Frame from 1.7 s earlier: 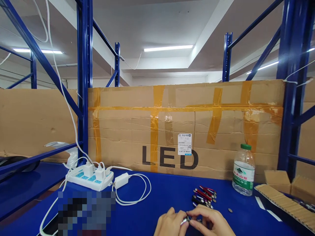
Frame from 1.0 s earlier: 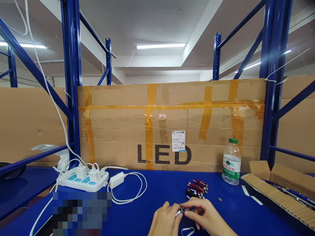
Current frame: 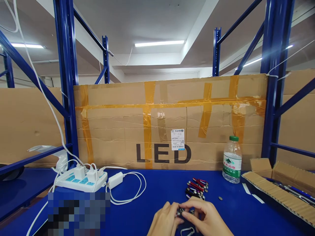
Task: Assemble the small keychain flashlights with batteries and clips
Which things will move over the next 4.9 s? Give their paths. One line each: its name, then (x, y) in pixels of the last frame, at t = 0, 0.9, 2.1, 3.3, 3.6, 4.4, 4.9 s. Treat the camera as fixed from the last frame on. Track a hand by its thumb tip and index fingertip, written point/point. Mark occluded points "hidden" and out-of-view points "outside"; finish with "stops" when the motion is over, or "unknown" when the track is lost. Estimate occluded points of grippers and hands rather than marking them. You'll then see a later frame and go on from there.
small keychain flashlight with metal ring: (179, 212) (180, 209) (183, 218) (180, 213) (176, 208) (170, 201) (172, 201)
left hand: (175, 218)/(180, 215) (177, 213)/(180, 216) (181, 221)/(184, 227) (181, 218)/(179, 217) (176, 210)/(176, 212) (170, 203)/(174, 201) (172, 205)/(175, 203)
right hand: (181, 210)/(176, 208) (182, 209)/(179, 207) (181, 220)/(188, 228) (181, 215)/(183, 214) (175, 208)/(177, 206) (170, 202)/(172, 197) (172, 203)/(172, 201)

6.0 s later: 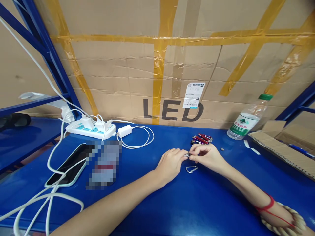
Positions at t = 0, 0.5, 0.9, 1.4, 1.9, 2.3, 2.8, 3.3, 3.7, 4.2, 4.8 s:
small keychain flashlight with metal ring: (187, 155) (186, 154) (186, 152) (185, 152) (184, 153) (184, 153) (184, 153) (184, 153) (184, 154) (183, 149) (186, 155)
right hand: (187, 158)/(195, 160) (186, 158)/(192, 158) (186, 154)/(192, 157) (184, 153)/(192, 157) (185, 153)/(191, 158) (184, 153)/(193, 158) (184, 153)/(192, 158) (184, 153)/(192, 159) (183, 153)/(191, 159) (186, 151)/(184, 150) (189, 157)/(191, 160)

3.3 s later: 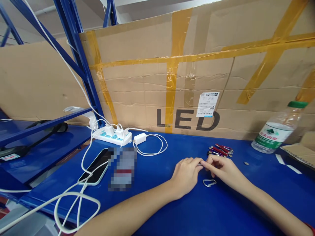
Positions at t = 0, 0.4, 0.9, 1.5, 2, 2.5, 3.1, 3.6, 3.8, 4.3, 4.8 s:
left hand: (200, 165)/(204, 165) (200, 166)/(203, 166) (197, 161)/(202, 164) (201, 168)/(202, 169) (201, 168)/(203, 172) (201, 166)/(206, 165) (199, 167)/(202, 169) (197, 161)/(201, 163) (197, 161)/(201, 162) (200, 163)/(204, 165) (200, 165)/(203, 166)
right hand: (200, 163)/(209, 170) (199, 163)/(209, 171) (202, 162)/(200, 161) (205, 168)/(208, 171) (203, 167)/(213, 174) (201, 164)/(210, 172) (199, 164)/(210, 172) (201, 162)/(201, 162) (202, 161)/(198, 157) (204, 165)/(203, 168) (204, 165)/(202, 167)

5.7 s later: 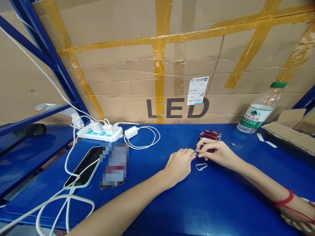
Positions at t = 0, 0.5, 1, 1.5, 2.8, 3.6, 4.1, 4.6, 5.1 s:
small keychain flashlight with metal ring: (195, 153) (194, 154) (194, 152) (193, 150) (192, 151) (192, 151) (192, 149) (192, 147) (192, 147)
left hand: (193, 155)/(195, 158) (193, 154)/(196, 156) (192, 153)/(196, 153) (192, 151)/(196, 151) (193, 151)/(196, 150) (192, 152)/(196, 152) (192, 150)/(196, 150) (189, 148)/(194, 146) (190, 148)/(194, 146)
right hand: (197, 154)/(200, 159) (195, 154)/(203, 159) (195, 152)/(201, 157) (196, 151)/(198, 154) (194, 148)/(199, 153) (194, 148)/(200, 155) (195, 147)/(197, 152) (196, 149)/(192, 147) (195, 150)/(194, 149)

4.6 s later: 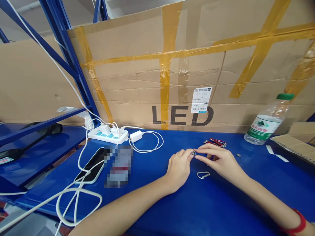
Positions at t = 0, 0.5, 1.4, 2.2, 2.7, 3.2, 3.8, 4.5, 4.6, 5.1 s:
left hand: (191, 154)/(196, 153) (191, 155)/(196, 154) (194, 160)/(198, 162) (194, 159)/(196, 156) (193, 157)/(198, 156) (191, 156)/(195, 155) (189, 155)/(192, 154) (190, 155)/(195, 155) (190, 155)/(195, 155) (191, 156)/(196, 157)
right hand: (197, 155)/(194, 154) (196, 156)/(196, 156) (199, 161)/(201, 162) (195, 159)/(202, 162) (194, 155)/(201, 160) (194, 154)/(197, 159) (192, 155)/(193, 154) (194, 156)/(191, 152) (194, 157)/(190, 151) (195, 157)/(192, 155)

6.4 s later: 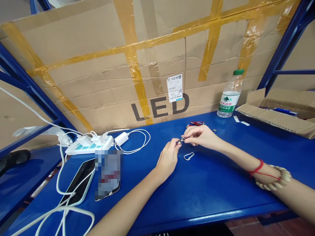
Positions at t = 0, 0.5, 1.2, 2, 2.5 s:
small keychain flashlight with metal ring: (179, 142) (182, 144) (182, 149) (180, 147) (178, 147)
right hand: (184, 142)/(182, 139) (186, 147)/(187, 147) (183, 152)/(189, 152) (181, 152)/(186, 150) (179, 149)/(186, 149)

